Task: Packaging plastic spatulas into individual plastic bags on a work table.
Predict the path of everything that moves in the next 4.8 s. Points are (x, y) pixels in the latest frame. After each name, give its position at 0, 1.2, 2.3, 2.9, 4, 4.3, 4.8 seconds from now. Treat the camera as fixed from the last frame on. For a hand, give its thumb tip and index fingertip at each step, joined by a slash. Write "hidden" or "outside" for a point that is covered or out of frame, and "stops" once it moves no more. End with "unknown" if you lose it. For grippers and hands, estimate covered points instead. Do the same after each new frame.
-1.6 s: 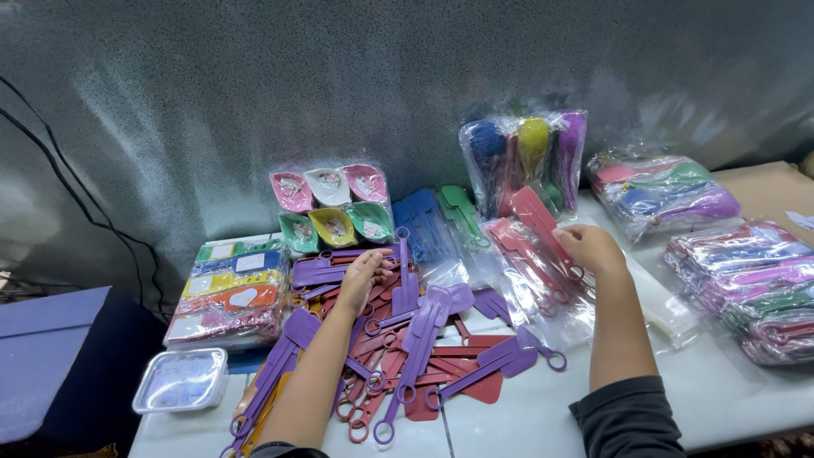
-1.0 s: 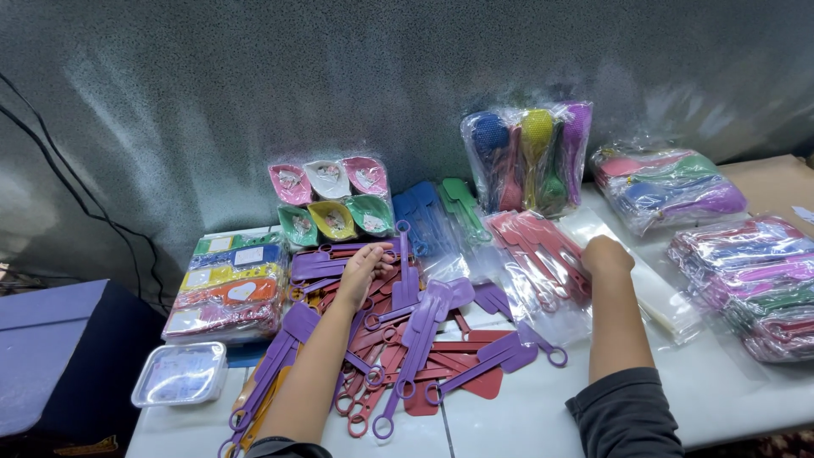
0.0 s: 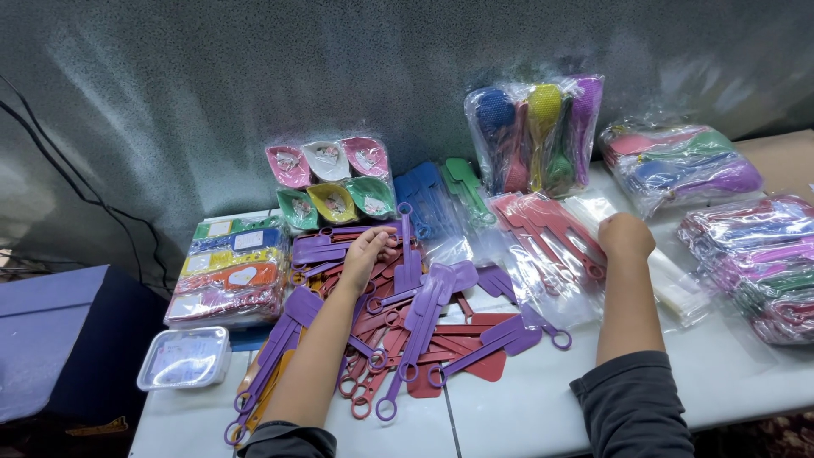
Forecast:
clear plastic bag: (630, 248) (627, 211) (478, 261) (466, 262) (450, 236) (454, 244) (464, 223)
left hand: (385, 233)/(394, 230) (387, 233)/(395, 229) (412, 234)/(412, 223) (413, 234)/(413, 234) (402, 228)/(396, 215) (398, 224)/(405, 215) (377, 267)/(364, 253)
right hand: (609, 223)/(608, 229) (614, 182)/(611, 179) (465, 237)/(453, 239) (457, 244)/(448, 237) (465, 208)/(461, 218) (425, 236)/(421, 226) (453, 215)/(448, 214)

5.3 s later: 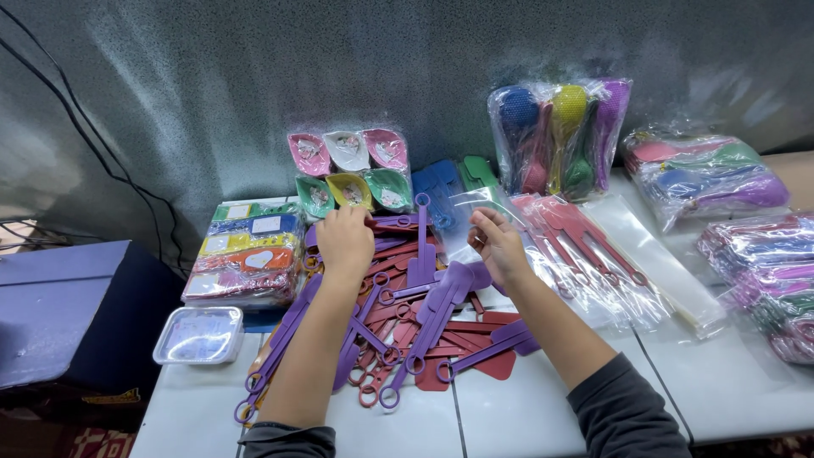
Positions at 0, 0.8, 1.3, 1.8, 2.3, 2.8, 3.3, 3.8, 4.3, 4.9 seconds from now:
clear plastic bag: (488, 223) (486, 223) (487, 224) (493, 228) (525, 193) (528, 189) (521, 179) (510, 170) (518, 158) (524, 167)
red plastic spatula set: (379, 225) (361, 207) (382, 223) (395, 229) (461, 207) (471, 213) (476, 212) (473, 206) (471, 205) (484, 198)
left hand: (362, 229)/(366, 223) (396, 214)/(379, 197) (424, 234)/(419, 201) (437, 237)/(431, 205) (415, 227)/(366, 204) (434, 246)/(433, 226) (439, 252)/(433, 236) (439, 253)/(431, 239) (437, 251)/(428, 236) (436, 247)/(429, 232)
right hand: (477, 214)/(475, 210) (473, 214)/(471, 211) (463, 219)/(462, 217) (451, 226)/(452, 218) (507, 192)/(507, 185) (514, 189)/(515, 180) (471, 212)/(474, 218) (441, 236)/(444, 229) (512, 195)/(508, 190) (516, 194)/(513, 195)

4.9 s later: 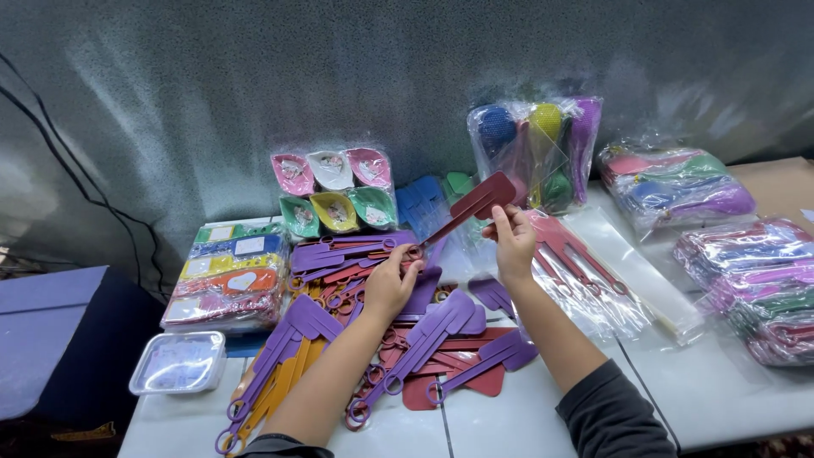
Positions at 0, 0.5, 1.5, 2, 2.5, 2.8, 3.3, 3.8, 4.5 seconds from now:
clear plastic bag: (502, 182) (496, 191) (491, 192) (487, 193) (489, 191) (489, 190) (479, 197) (509, 193) (526, 194)
red plastic spatula set: (466, 212) (471, 210) (475, 207) (471, 209) (472, 209) (473, 207) (462, 215) (454, 221) (442, 236)
left hand: (421, 262)/(413, 247) (418, 256)/(419, 249) (414, 255)/(419, 249) (414, 256)/(418, 252) (413, 256)/(417, 252) (412, 254)/(416, 251) (422, 261)/(423, 255) (404, 248)/(416, 243) (412, 252)/(417, 252)
right hand: (496, 208)/(494, 209) (498, 208)/(495, 211) (491, 211)/(488, 214) (483, 214)/(480, 216) (485, 213)/(481, 216) (484, 214)/(482, 215) (457, 226)/(465, 217) (488, 209)/(490, 203) (522, 194)/(523, 188)

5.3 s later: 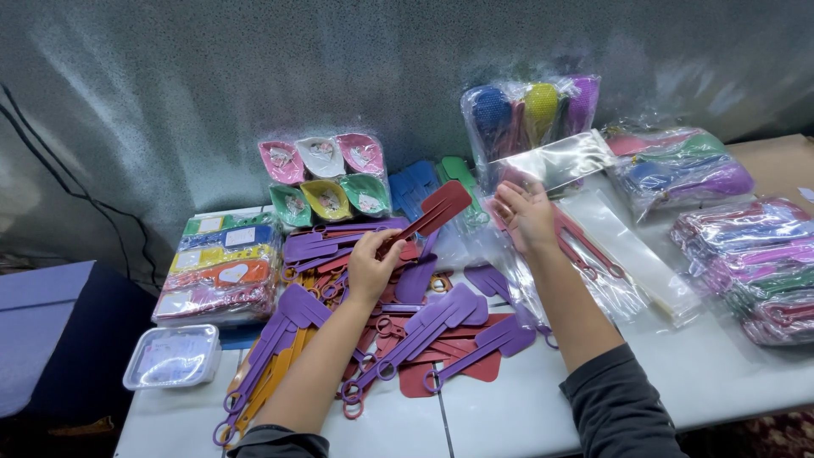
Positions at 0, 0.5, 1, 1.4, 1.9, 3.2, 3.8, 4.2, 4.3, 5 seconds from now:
clear plastic bag: (547, 165) (522, 211) (522, 216) (519, 215) (513, 215) (512, 215) (497, 204) (516, 173) (519, 175) (511, 184)
red plastic spatula set: (427, 216) (436, 225) (436, 226) (433, 226) (431, 225) (437, 226) (439, 224) (457, 204) (456, 206) (464, 206)
left hand: (404, 241)/(401, 230) (410, 246)/(406, 237) (410, 247)/(407, 238) (408, 246)/(406, 238) (409, 246)/(406, 238) (414, 250)/(409, 241) (418, 253)/(412, 239) (407, 244)/(403, 227) stops
right hand: (504, 186)/(519, 169) (503, 182)/(501, 183) (494, 187)/(495, 187) (490, 191)/(489, 189) (487, 192)/(486, 189) (473, 202)/(473, 200) (432, 225)/(439, 229) (477, 194)/(474, 195) (488, 190)/(484, 187) (496, 189)/(491, 187)

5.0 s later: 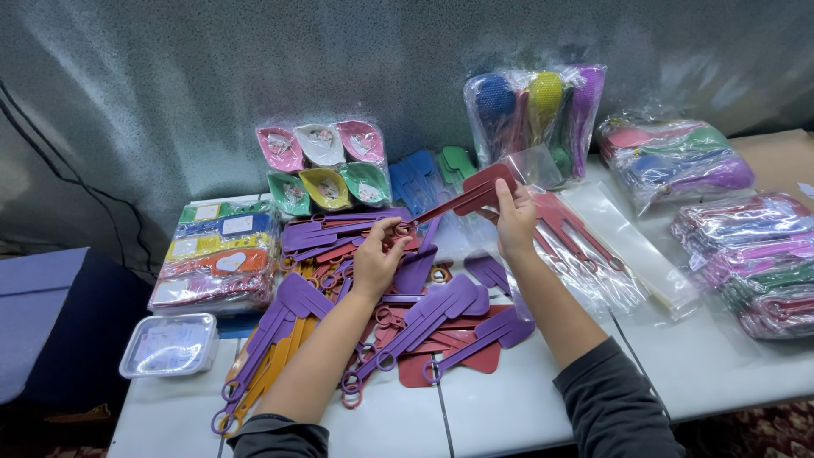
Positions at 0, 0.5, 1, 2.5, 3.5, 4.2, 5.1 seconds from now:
clear plastic bag: (515, 176) (506, 168) (503, 168) (493, 178) (481, 193) (503, 177) (515, 212)
red plastic spatula set: (467, 197) (468, 192) (471, 192) (478, 192) (481, 189) (503, 177) (514, 208)
left hand: (410, 238)/(401, 219) (419, 244)/(407, 224) (419, 242)/(402, 226) (421, 243)/(413, 227) (421, 245)/(403, 219) (424, 247)/(410, 227) (381, 226)/(400, 225)
right hand: (500, 180)/(494, 179) (464, 198)/(463, 201) (467, 198)/(465, 202) (466, 199)/(459, 193) (435, 220)/(429, 214) (454, 210)/(453, 196) (594, 209)/(603, 205)

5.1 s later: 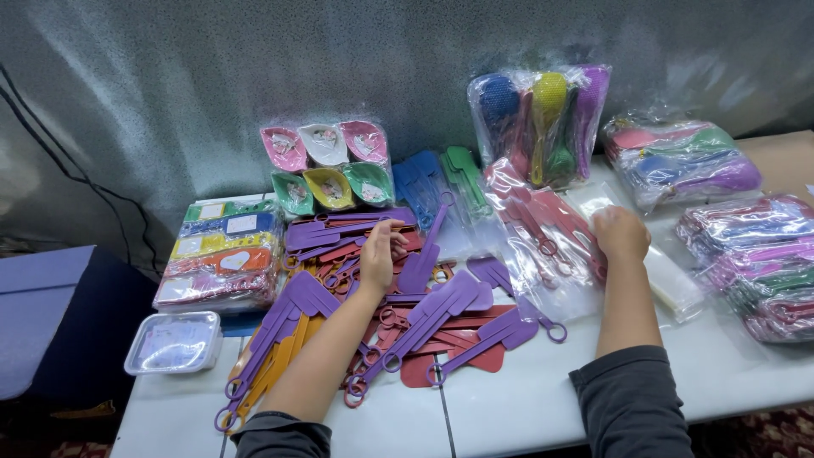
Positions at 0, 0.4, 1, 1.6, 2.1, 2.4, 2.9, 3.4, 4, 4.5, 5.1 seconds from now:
left hand: (384, 226)/(402, 225) (379, 225)/(395, 220) (408, 238)/(408, 228) (384, 223)/(406, 226) (393, 240)/(397, 229) (388, 251)/(387, 238) (395, 249)/(390, 240) (393, 244)/(393, 236) (388, 241)/(388, 228) (381, 239)/(391, 220) (378, 238)/(396, 214)

